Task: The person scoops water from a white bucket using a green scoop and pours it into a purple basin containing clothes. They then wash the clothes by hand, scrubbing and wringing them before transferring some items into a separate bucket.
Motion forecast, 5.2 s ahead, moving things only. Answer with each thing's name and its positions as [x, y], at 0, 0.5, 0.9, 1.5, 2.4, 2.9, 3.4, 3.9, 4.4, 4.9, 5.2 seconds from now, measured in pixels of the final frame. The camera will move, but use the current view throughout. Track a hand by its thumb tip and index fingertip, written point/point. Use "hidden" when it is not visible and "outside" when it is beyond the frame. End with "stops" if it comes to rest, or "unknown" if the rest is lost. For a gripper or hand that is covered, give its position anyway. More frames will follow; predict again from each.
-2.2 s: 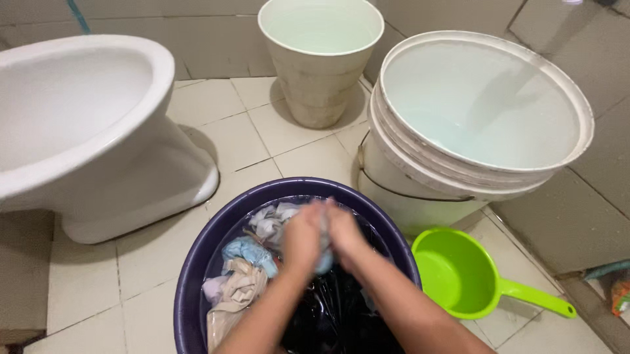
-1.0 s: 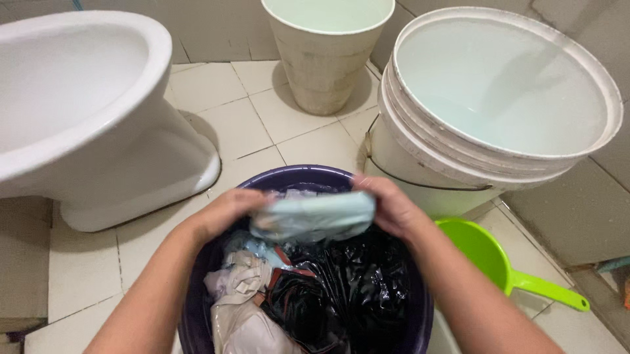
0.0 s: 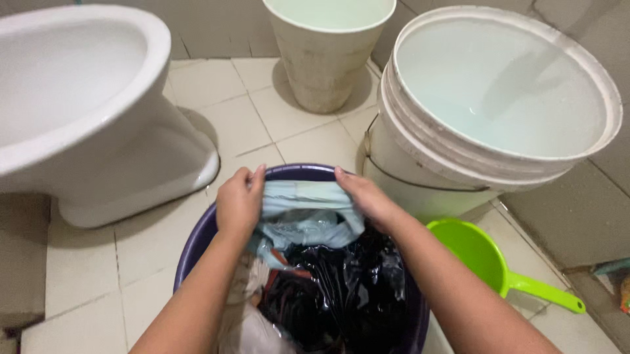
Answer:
pale blue garment: [307, 211] [311, 219] [309, 216] [311, 243] [310, 223] [307, 219] [332, 248] [310, 228] [322, 234] [335, 234] [321, 248]
left hand: [264, 173]/[256, 186] [301, 247]/[306, 220] [276, 184]/[283, 197] [306, 196]/[301, 202] [295, 231]/[288, 216] [282, 188]/[284, 201] [334, 198]/[329, 204] [263, 175]/[262, 193] [301, 238]/[293, 224] [347, 225]/[346, 224] [327, 189]/[323, 192]
right hand: [337, 174]/[328, 191] [320, 249]/[318, 220] [334, 187]/[328, 198] [317, 208]/[301, 219] [329, 228]/[325, 208] [348, 197]/[335, 203] [325, 196]/[317, 216] [337, 212]/[335, 230] [316, 249]/[324, 241] [344, 196]/[328, 208] [324, 200]/[311, 215]

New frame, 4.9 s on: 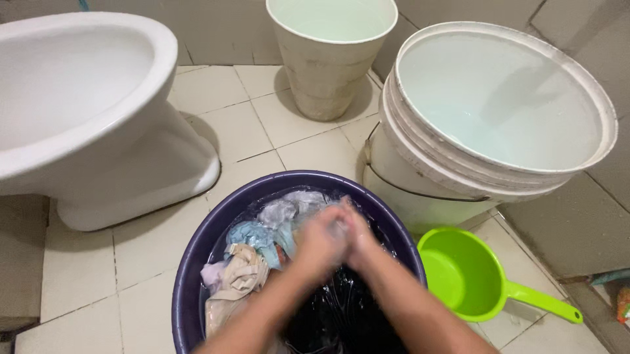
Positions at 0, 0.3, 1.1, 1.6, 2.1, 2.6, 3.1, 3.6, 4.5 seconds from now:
pale blue garment: [335, 234] [320, 248] [312, 218] [339, 216] [325, 242] [308, 217] [279, 193] [304, 163] [282, 173]
left hand: [346, 225]/[346, 224] [328, 189]/[323, 193] [310, 239]/[300, 226] [343, 206]/[333, 202] [334, 195]/[327, 203] [287, 225]/[275, 213] [248, 180]/[276, 188] [281, 156]/[299, 157] [265, 150]/[261, 161]
right hand: [343, 197]/[328, 208] [324, 200]/[311, 215] [320, 243]/[321, 223] [338, 200]/[320, 205] [327, 204]/[314, 213] [331, 229]/[328, 211] [264, 157]/[264, 149] [292, 152]/[301, 152] [276, 184]/[287, 152]

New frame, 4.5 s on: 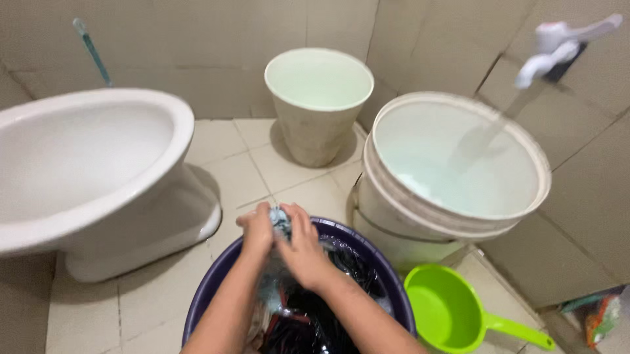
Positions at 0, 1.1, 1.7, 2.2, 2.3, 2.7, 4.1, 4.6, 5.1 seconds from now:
pale blue garment: [280, 221] [312, 78] stops
grayish white garment: [297, 253] [297, 253] [293, 266] [312, 290] [318, 290] [289, 263] [308, 267] [312, 261] [309, 260]
left hand: [264, 201]/[260, 210] [283, 205]/[286, 200] [268, 266]/[265, 259] [310, 234]/[305, 243] [309, 241]/[305, 236] [254, 230]/[237, 219] [291, 218]/[288, 222] [287, 255]/[290, 250] [281, 230]/[281, 240]
right hand: [276, 235]/[285, 205] [321, 176]/[313, 174] [323, 251]/[320, 257] [312, 242]/[299, 252] [310, 249]/[304, 260] [333, 260]/[323, 249] [313, 226]/[298, 238] [297, 280]/[305, 278] [310, 240]/[313, 255]

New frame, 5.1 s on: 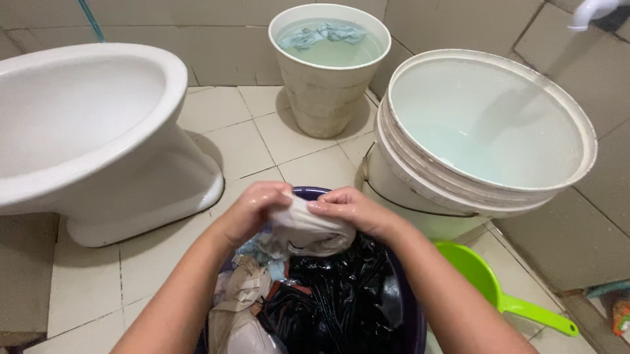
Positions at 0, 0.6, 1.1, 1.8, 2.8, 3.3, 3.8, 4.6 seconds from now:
grayish white garment: [312, 226] [328, 258] [320, 241] [309, 247] [322, 233] [309, 254] [270, 207] [308, 245]
left hand: [283, 198]/[284, 208] [329, 208]/[328, 218] [295, 215]/[285, 221] [293, 222]/[291, 238] [327, 208]/[328, 215] [296, 254]/[290, 246] [248, 217]/[267, 208] [305, 213]/[306, 222]
right hand: [314, 209]/[318, 225] [327, 221]/[315, 237] [329, 243]/[332, 237] [328, 234]/[334, 246] [336, 194]/[321, 214] [321, 265]/[320, 256] [271, 164]/[262, 165] [314, 204]/[301, 220]

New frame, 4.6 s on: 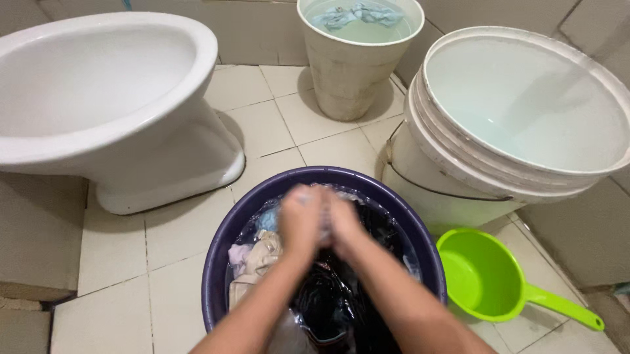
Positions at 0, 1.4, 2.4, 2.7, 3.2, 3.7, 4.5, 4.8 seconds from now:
grayish white garment: [324, 221] [303, 194] [344, 219] [325, 210] [321, 232] [315, 182] [325, 201] [325, 212]
left hand: [323, 190]/[322, 199] [286, 190]/[313, 199] [346, 183]/[338, 194] [315, 196]/[301, 197] [318, 232]/[322, 223] [276, 170]/[300, 171] [337, 165]/[334, 179] [333, 173]/[327, 180]
right hand: [330, 183]/[317, 197] [314, 168]/[302, 170] [350, 189]/[335, 204] [340, 195]/[335, 204] [327, 234]/[326, 231] [335, 140]/[315, 146] [333, 173]/[318, 191] [338, 175]/[313, 187]

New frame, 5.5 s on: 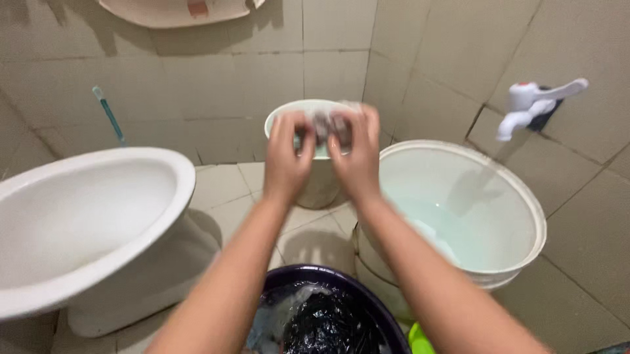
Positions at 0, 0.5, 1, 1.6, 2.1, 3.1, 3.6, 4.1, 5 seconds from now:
grayish white garment: [326, 128] [317, 140] stops
light blue patterned garment: [245, 334] [245, 334] [276, 318] [263, 312] [306, 297] [324, 303] [323, 322] [318, 336] [306, 329]
left hand: [311, 139]/[306, 125] [284, 208]/[285, 204] [274, 291]/[276, 278] [267, 254]/[276, 263] [299, 263]/[294, 274] [308, 265]/[309, 253] [316, 291]/[315, 304] [326, 306]/[325, 313] [308, 339]/[301, 335]
right hand: [333, 140]/[340, 116] [315, 195]/[311, 187] [284, 310]/[283, 287] [280, 297]/[271, 298] [328, 266]/[334, 254] [332, 303]/[311, 296] [329, 287]/[325, 287] [323, 291]/[319, 305] [320, 338]/[326, 334]

